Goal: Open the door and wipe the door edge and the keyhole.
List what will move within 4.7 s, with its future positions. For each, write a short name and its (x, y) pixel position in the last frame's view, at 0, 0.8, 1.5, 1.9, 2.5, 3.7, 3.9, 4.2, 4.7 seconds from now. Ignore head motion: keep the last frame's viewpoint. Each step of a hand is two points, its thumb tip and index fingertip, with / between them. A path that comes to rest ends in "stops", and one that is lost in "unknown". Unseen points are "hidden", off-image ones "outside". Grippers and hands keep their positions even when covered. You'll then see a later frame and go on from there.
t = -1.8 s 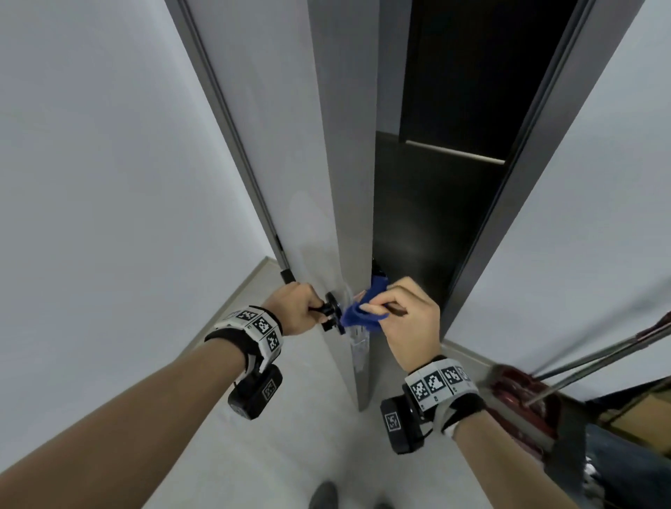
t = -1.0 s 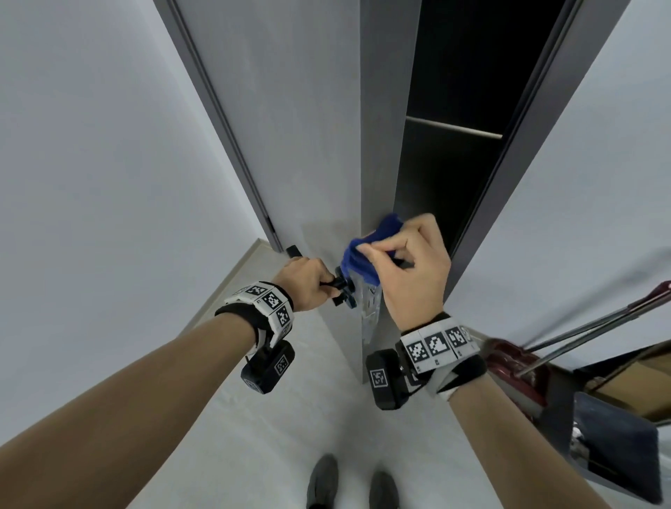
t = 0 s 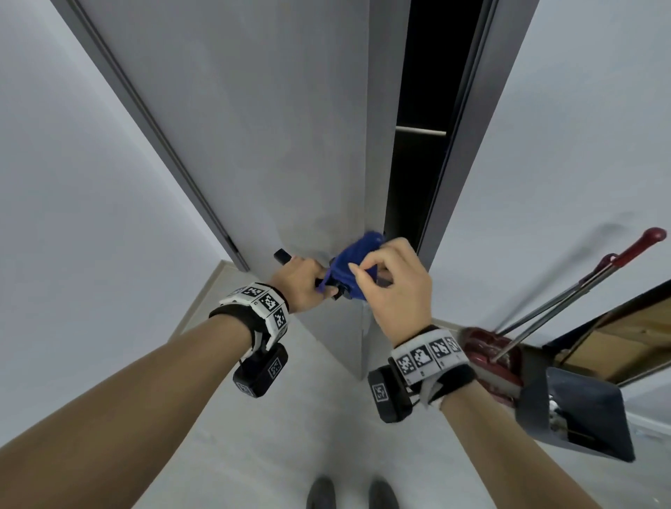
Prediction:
gray door with black lever handles: (278, 157) (278, 161) (267, 195) (269, 214) (288, 238) (299, 244) (297, 250) (299, 242) (308, 248)
blue cleaning cloth: (351, 263) (385, 262) (354, 323) (343, 327) (352, 311) (354, 341) (357, 347) (357, 334) (354, 347)
left hand: (334, 288)/(324, 293) (329, 289)/(329, 288) (307, 315)/(305, 305) (296, 309)/(300, 310) (317, 289)/(317, 296) (311, 292)/(310, 300) (315, 290)/(311, 301) (315, 296)/(315, 296) (321, 304)/(320, 281)
right hand: (356, 266)/(369, 273) (393, 255)/(409, 238) (359, 323)/(358, 311) (344, 323)/(351, 327) (353, 310)/(369, 304) (356, 349)/(361, 337) (347, 356)/(352, 339) (351, 353)/(363, 328) (349, 356)/(360, 338)

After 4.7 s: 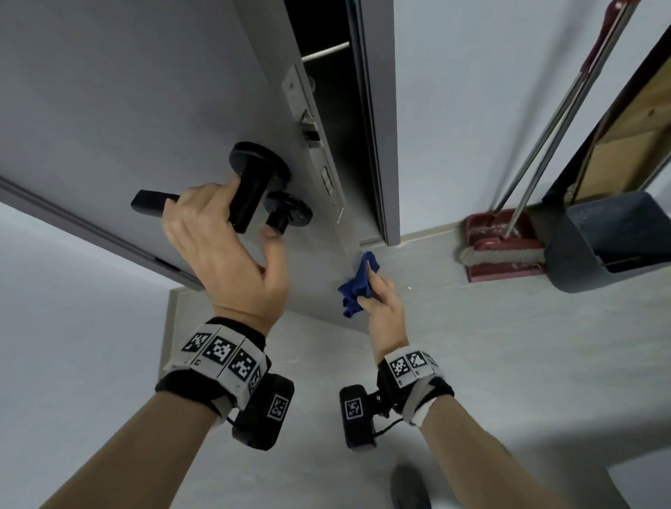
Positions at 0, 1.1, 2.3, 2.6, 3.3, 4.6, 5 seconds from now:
gray door with black lever handles: (178, 126) outside hidden hidden outside hidden hidden
blue cleaning cloth: (359, 285) (366, 269) outside outside outside outside hidden
left hand: (268, 230)/(242, 186) (90, 377)/(129, 353) unknown
right hand: (358, 300)/(361, 272) (384, 255)/(373, 251) outside outside outside outside unknown

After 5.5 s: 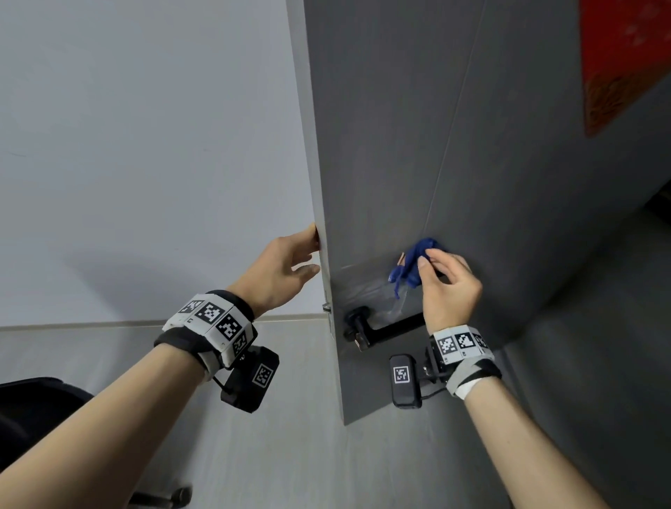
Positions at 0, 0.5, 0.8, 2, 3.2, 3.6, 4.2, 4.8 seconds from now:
gray door with black lever handles: (451, 178) (450, 187) (445, 196) (441, 201) (424, 258) (431, 288) (445, 305) (445, 280)
blue cleaning cloth: (414, 264) (345, 280) (386, 285) (344, 312) (411, 279) (410, 285) (379, 307) (388, 309)
left hand: (316, 263)/(337, 227) (295, 273)/(331, 227) (307, 288)/(335, 252) (301, 314)/(339, 287) (315, 287)/(331, 274) (327, 305)/(347, 294) (339, 322)/(353, 306) (333, 318)/(332, 293)
right hand: (423, 261)/(427, 250) (354, 277)/(352, 273) (392, 287)/(391, 285) (349, 313)/(344, 318) (418, 285)/(409, 272) (404, 306)/(406, 279) (375, 326)/(371, 306) (385, 323)/(383, 300)

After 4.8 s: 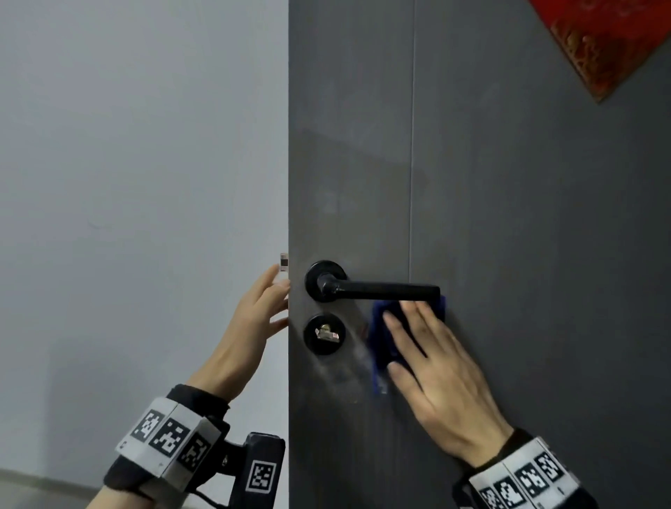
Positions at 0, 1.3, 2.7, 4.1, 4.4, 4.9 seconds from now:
gray door with black lever handles: (477, 215) (441, 263) (457, 258) (508, 253) (484, 239) (472, 236)
blue cleaning cloth: (396, 330) (290, 400) (342, 382) (446, 328) (386, 338) (321, 340)
left hand: (293, 278)/(305, 261) (298, 471)/(303, 451) (279, 361)/(318, 390) (293, 325)/(316, 352) (295, 329)/(315, 365) (281, 330)/(317, 361)
right hand: (392, 364)/(389, 312) (281, 447)/(278, 392) (339, 423)/(337, 368) (427, 352)/(451, 304) (403, 353)/(402, 324) (322, 349)/(320, 337)

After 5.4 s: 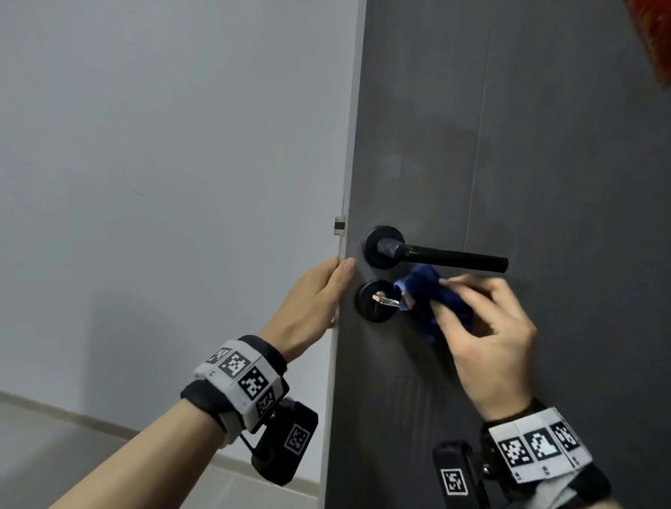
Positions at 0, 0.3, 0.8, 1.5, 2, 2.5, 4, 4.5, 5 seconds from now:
gray door with black lever handles: (514, 210) (502, 222) (451, 235) (458, 158) (510, 85) (555, 62) hidden hidden hidden
blue cleaning cloth: (430, 300) (393, 316) (382, 305) (386, 282) (443, 231) (509, 232) hidden hidden hidden
left hand: (351, 257)/(345, 287) (348, 262)/(352, 288) (342, 259)/(345, 277) (326, 235)/(367, 220) (353, 177)/(383, 177) (361, 162)/(394, 182) unknown
right hand: (436, 303)/(442, 285) (395, 333)/(396, 315) (375, 313)/(383, 312) (390, 280)/(392, 273) (430, 240)/(437, 224) (509, 234)/(506, 219) unknown

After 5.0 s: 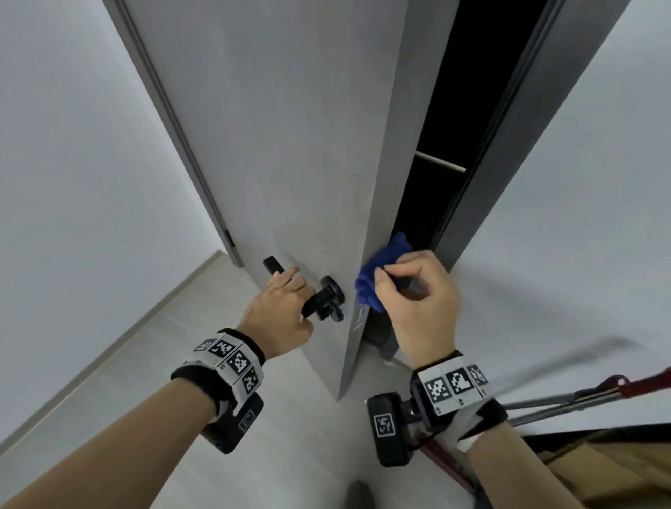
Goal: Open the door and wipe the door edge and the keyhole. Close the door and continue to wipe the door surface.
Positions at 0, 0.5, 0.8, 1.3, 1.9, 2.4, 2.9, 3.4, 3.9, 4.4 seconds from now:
gray door with black lever handles: (294, 168) (325, 189) (327, 198) (312, 155) (340, 117) (359, 90) (354, 88) (340, 2) stops
blue cleaning cloth: (380, 274) (379, 314) (366, 338) (426, 278) (435, 269) (443, 241) (452, 237) (427, 176) (486, 78) (387, 78)
left hand: (305, 323)/(312, 306) (332, 305)/(323, 308) (334, 300)/(329, 308) (346, 293)/(335, 301) (371, 271)/(371, 246) (398, 227)/(393, 222) (402, 215)/(401, 214) (306, 119)/(325, 109) (328, 48)/outside (348, 56)/outside
right hand: (382, 277)/(388, 281) (382, 315)/(386, 315) (364, 336)/(368, 334) (433, 286)/(444, 282) (442, 267)/(448, 263) (452, 245)/(455, 240) (464, 243)/(463, 241) (438, 178)/(440, 174) (496, 84)/(500, 78) (379, 86)/(378, 86)

